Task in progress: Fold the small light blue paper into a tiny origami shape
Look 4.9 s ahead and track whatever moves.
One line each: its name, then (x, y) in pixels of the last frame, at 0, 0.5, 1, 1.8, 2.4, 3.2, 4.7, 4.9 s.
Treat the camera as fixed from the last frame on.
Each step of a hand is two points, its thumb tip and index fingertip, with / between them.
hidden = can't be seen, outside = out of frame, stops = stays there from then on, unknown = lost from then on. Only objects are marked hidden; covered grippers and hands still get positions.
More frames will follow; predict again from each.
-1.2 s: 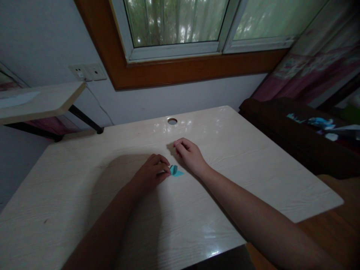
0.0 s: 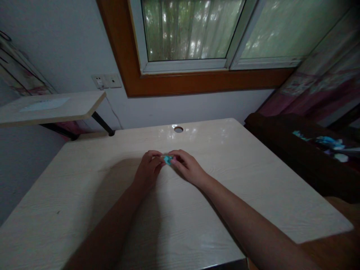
left hand: (163, 163)/(164, 163) (165, 164)/(164, 161) (162, 160)/(160, 155) (167, 169)/(166, 160) (163, 165)/(166, 157) (164, 165)/(163, 153) (166, 166)/(167, 165) (165, 166)/(166, 165)
right hand: (172, 161)/(167, 156) (172, 161)/(170, 161) (172, 163)/(166, 162) (172, 163)/(168, 162) (173, 164)/(170, 163) (174, 164)/(168, 159) (172, 165)/(169, 165) (171, 164)/(169, 164)

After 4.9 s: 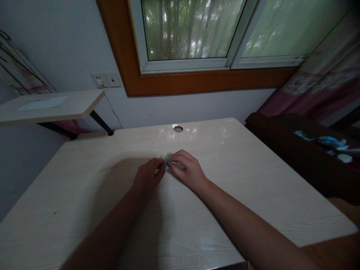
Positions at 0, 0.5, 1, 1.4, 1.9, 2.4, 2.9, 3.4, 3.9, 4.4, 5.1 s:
small light blue folded paper: (167, 164) (165, 160) (167, 162) (168, 165) (169, 169) (169, 171) (162, 160) (161, 159) (164, 162) (169, 160) (167, 161)
left hand: (164, 166)/(165, 165) (163, 163)/(163, 158) (163, 165)/(166, 161) (166, 163)/(166, 165) (166, 165)/(165, 168) (167, 167)/(166, 168) (160, 159)/(158, 161) (160, 160)/(158, 162) (161, 159)/(161, 165) (165, 167)/(164, 161) (165, 167)/(164, 165)
right hand: (170, 164)/(168, 164) (173, 162)/(170, 162) (172, 162)/(169, 161) (171, 160)/(169, 160) (169, 162)/(170, 160) (168, 164)/(169, 164) (165, 171)/(169, 157) (166, 167)/(168, 158) (171, 162)/(171, 166) (174, 159)/(173, 163) (174, 161)/(174, 164)

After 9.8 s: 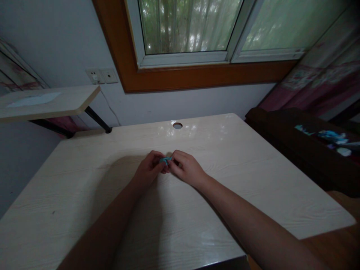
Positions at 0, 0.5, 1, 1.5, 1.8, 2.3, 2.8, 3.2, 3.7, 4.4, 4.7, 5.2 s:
small light blue folded paper: (165, 160) (165, 161) (166, 160) (168, 157) (165, 162) (167, 165) (165, 172) (164, 165) (164, 163) (167, 160) stops
left hand: (166, 163)/(164, 159) (167, 164)/(164, 159) (165, 162)/(161, 151) (159, 158)/(160, 149) (161, 156)/(165, 158) (166, 161)/(165, 166) (167, 164)/(163, 166) (163, 159)/(160, 162) (160, 157)/(157, 158) (165, 161)/(165, 160) (165, 162)/(164, 162) (165, 162)/(164, 163)
right hand: (170, 163)/(173, 168) (170, 162)/(173, 167) (172, 159)/(175, 165) (172, 158)/(175, 163) (169, 162)/(172, 167) (169, 161)/(169, 163) (167, 166)/(167, 169) (168, 164)/(169, 160) (168, 165)/(170, 161) (173, 159)/(171, 159) (172, 162)/(169, 162) (174, 158)/(172, 160)

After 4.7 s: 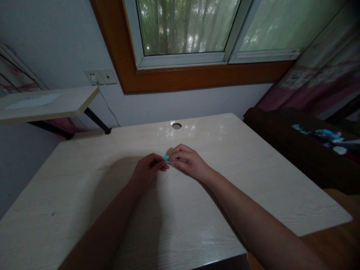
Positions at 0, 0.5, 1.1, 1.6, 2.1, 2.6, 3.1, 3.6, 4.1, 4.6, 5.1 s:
left hand: (165, 162)/(164, 163) (165, 162)/(164, 163) (165, 162)/(164, 163) (165, 164)/(165, 165) (165, 163)/(162, 158) (163, 159)/(160, 157) (163, 160)/(161, 157) (162, 158)/(158, 157) (162, 158)/(159, 156) (163, 161)/(159, 159) (161, 159)/(157, 159)
right hand: (171, 163)/(169, 162) (173, 159)/(172, 160) (171, 162)/(168, 154) (172, 161)/(171, 163) (172, 162)/(170, 165) (169, 162)/(169, 156) (168, 160)/(170, 159) (167, 162)/(168, 155) (168, 161)/(168, 158) (166, 162)/(168, 161) (168, 160)/(170, 156)

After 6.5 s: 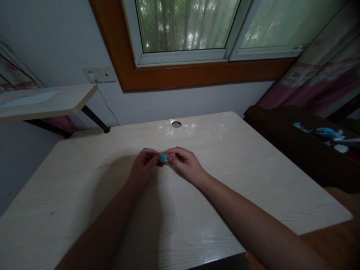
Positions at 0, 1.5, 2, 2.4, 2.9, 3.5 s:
left hand: (159, 156)/(158, 155) (164, 163)/(162, 161) (164, 160)/(160, 156) (163, 157)/(161, 158) (162, 157)/(162, 158) (161, 156)/(160, 158)

